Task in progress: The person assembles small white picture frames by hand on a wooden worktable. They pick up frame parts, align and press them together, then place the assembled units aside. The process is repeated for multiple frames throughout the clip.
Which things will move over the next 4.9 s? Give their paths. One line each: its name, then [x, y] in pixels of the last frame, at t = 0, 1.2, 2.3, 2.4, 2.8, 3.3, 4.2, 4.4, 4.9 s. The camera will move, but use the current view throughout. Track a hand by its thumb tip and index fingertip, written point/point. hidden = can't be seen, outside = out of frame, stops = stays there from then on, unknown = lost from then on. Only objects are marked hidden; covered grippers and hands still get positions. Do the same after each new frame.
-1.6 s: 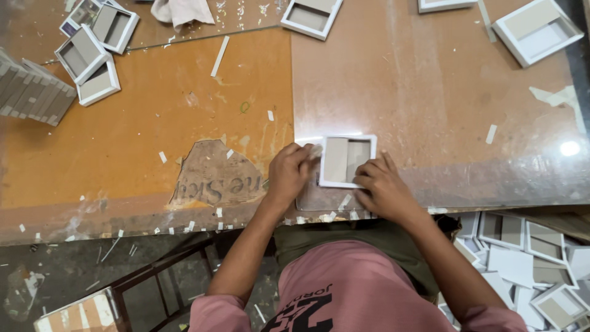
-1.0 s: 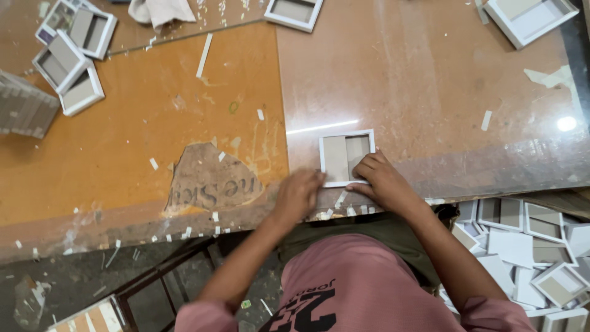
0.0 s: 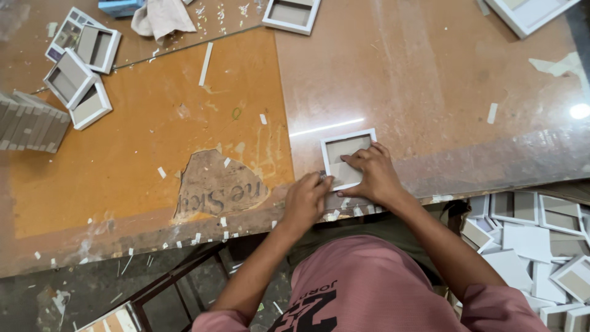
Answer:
white cardboard box frame: [350, 160] [352, 168] [349, 160] [351, 166] [356, 171] [366, 167] [365, 176] [356, 175] [366, 183]
flat translucent smoothing tool: [322, 178] [366, 197] [366, 185] [361, 173] [339, 148] [360, 171] [364, 186] [352, 146] [356, 151]
left hand: [322, 189]/[332, 178] [350, 203]/[369, 187] [353, 188]/[364, 171] [345, 173]/[358, 156] [344, 166]/[354, 147] [354, 179]/[358, 164] [361, 189]/[366, 175] [348, 153]/[355, 144] [361, 164]/[354, 160]
right hand: [341, 196]/[342, 158] [365, 200]/[354, 168] [361, 190]/[351, 176] [361, 190]/[351, 178] [362, 193]/[354, 182] [360, 199]/[366, 170] [354, 203]/[358, 173] [360, 197]/[356, 181] [379, 185]/[368, 190]

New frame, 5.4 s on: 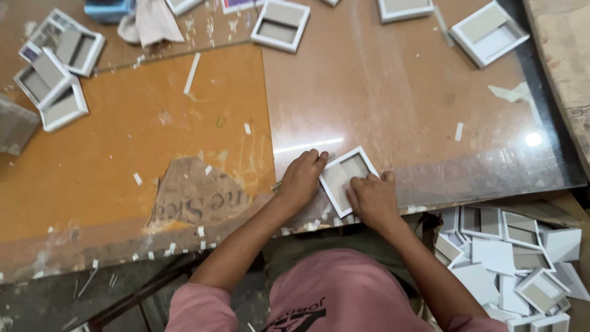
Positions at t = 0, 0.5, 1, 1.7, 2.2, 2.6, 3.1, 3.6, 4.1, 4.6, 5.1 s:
white cardboard box frame: [350, 182] [355, 184] [522, 259] hidden hidden hidden hidden hidden hidden hidden hidden
white cardboard box frame: [280, 25] [280, 25] [280, 25] [253, 61] [253, 142] [249, 173] [271, 173] [281, 185] [289, 185] [267, 206] [252, 222]
flat translucent smoothing tool: [322, 160] [349, 226] [293, 178] [278, 161] [273, 171] [294, 197] [289, 174] [302, 194] [320, 231] [275, 177] [265, 167]
left hand: [319, 166]/[326, 151] [345, 234]/[347, 226] [290, 189]/[291, 170] [284, 171]/[275, 160] [287, 177]/[286, 171] [287, 205]/[291, 198] [286, 179]/[285, 173] [300, 202]/[306, 195] [311, 230]/[314, 223] [274, 185]/[272, 174] [264, 172]/[268, 162]
right hand: [345, 190]/[355, 191] [359, 187]/[363, 191] [496, 249]/[510, 248] [295, 108]/[294, 106] [313, 174]/[311, 167] [312, 186]/[317, 167] [323, 210]/[316, 175] [319, 197]/[318, 187] [315, 198]/[322, 188] [307, 229]/[294, 217] [301, 241]/[294, 233]

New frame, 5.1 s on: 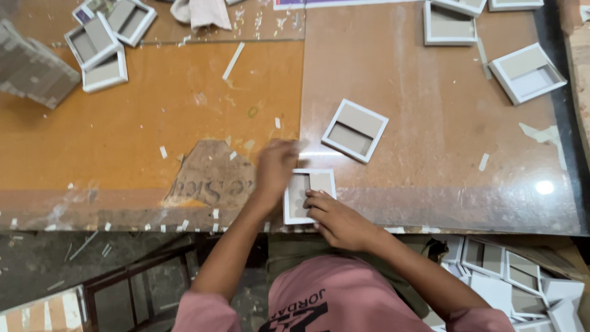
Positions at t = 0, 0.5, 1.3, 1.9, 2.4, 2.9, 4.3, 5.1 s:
white cardboard box frame: [310, 196] [322, 185] [310, 176] [310, 178] [315, 175] [316, 179] [334, 187] [358, 200]
flat translucent smoothing tool: [297, 148] [318, 157] [294, 194] [302, 179] [327, 200] [298, 186] [307, 151] [309, 150]
left hand: [295, 152]/[300, 143] [313, 162]/[311, 154] [294, 198]/[300, 189] [305, 187]/[309, 177] [318, 211]/[321, 205] [293, 191]/[295, 185] [312, 150]/[304, 160] [312, 158]/[314, 147]
right hand: [318, 227]/[313, 217] [339, 179]/[337, 166] [317, 207]/[338, 151] [317, 209]/[341, 150] [322, 211]/[333, 156] [318, 200]/[338, 165] [353, 212]/[340, 196] [356, 211]/[354, 202]

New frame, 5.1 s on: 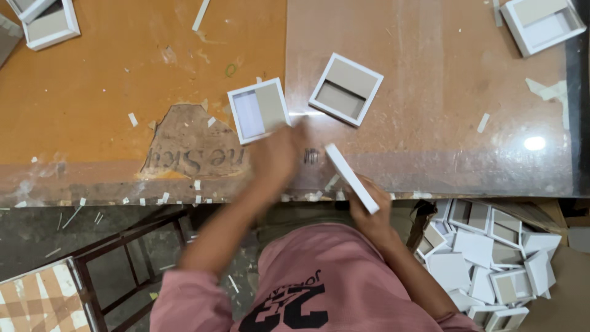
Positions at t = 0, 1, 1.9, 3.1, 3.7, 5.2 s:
white cardboard box frame: [351, 179] [401, 214] hidden hidden hidden hidden
white cardboard box frame: [346, 89] [346, 89] [326, 146] [323, 150] [335, 171] [352, 165]
flat translucent smoothing tool: [298, 127] [283, 136] [333, 140] [345, 177] [323, 141] [301, 104]
left hand: [302, 137]/[304, 124] [297, 143]/[287, 130] [320, 148]/[331, 127] [348, 191]/[342, 165] [328, 153]/[328, 157] [307, 120]/[306, 98]
right hand: [348, 190]/[347, 181] [392, 223]/[399, 198] [352, 151]/[331, 134] [330, 189]/[335, 172] [330, 205]/[328, 177] [348, 183]/[349, 168]

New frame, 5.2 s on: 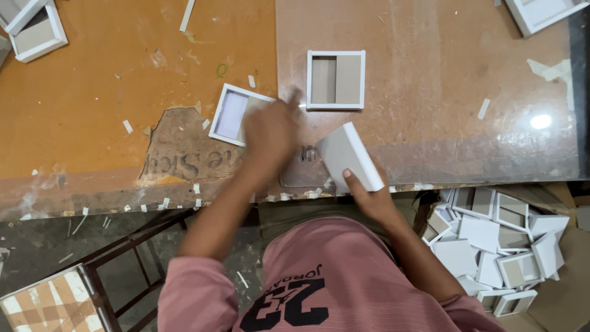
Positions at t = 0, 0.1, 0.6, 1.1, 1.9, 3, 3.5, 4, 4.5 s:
white cardboard box frame: [350, 159] [349, 171] [340, 153] [353, 159] [512, 239] hidden hidden hidden hidden
white box frame with white inside: [242, 117] [242, 117] [242, 117] [242, 117] [225, 123] [291, 181] [301, 171] [289, 183] [272, 170]
flat translucent smoothing tool: [293, 100] [283, 101] [345, 158] [349, 124] [204, 176] [290, 146] [286, 169] [273, 143] [310, 182]
left hand: [300, 116]/[299, 93] [292, 108]/[293, 85] [339, 174]/[345, 161] [346, 137]/[354, 126] [264, 150]/[230, 123] [294, 145]/[292, 145] [292, 174]/[292, 165] [273, 165]/[269, 130] [288, 199]/[304, 181]
right hand: [348, 176]/[348, 161] [356, 179]/[364, 155] [339, 196]/[369, 143] [341, 190]/[396, 137] [449, 229]/[521, 197] [322, 181]/[308, 152] [332, 191]/[309, 145] [303, 207]/[293, 170] [305, 194]/[302, 192]

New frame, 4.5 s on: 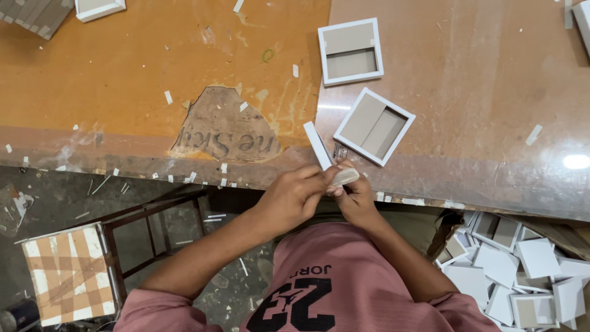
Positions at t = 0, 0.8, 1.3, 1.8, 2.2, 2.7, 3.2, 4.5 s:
white box frame with white inside: [322, 155] [333, 166] [335, 156] [326, 146] [327, 152] [331, 155] [455, 206] hidden
flat translucent smoothing tool: [341, 178] [355, 182] [321, 135] [351, 153] [309, 138] [320, 140] [301, 168] [351, 107]
left hand: [316, 191]/[335, 176] [328, 187]/[347, 167] [313, 143]/[319, 134] [336, 163]/[342, 155] [307, 140]/[314, 133] [319, 155]/[320, 147] [314, 182]/[315, 177] [341, 120]/[355, 98]
right hand: [332, 189]/[328, 187] [329, 197]/[333, 173] [327, 196]/[374, 146] [326, 175]/[372, 145] [327, 186]/[339, 150] [331, 185]/[366, 132] [427, 238]/[501, 222] [379, 133]/[366, 116]

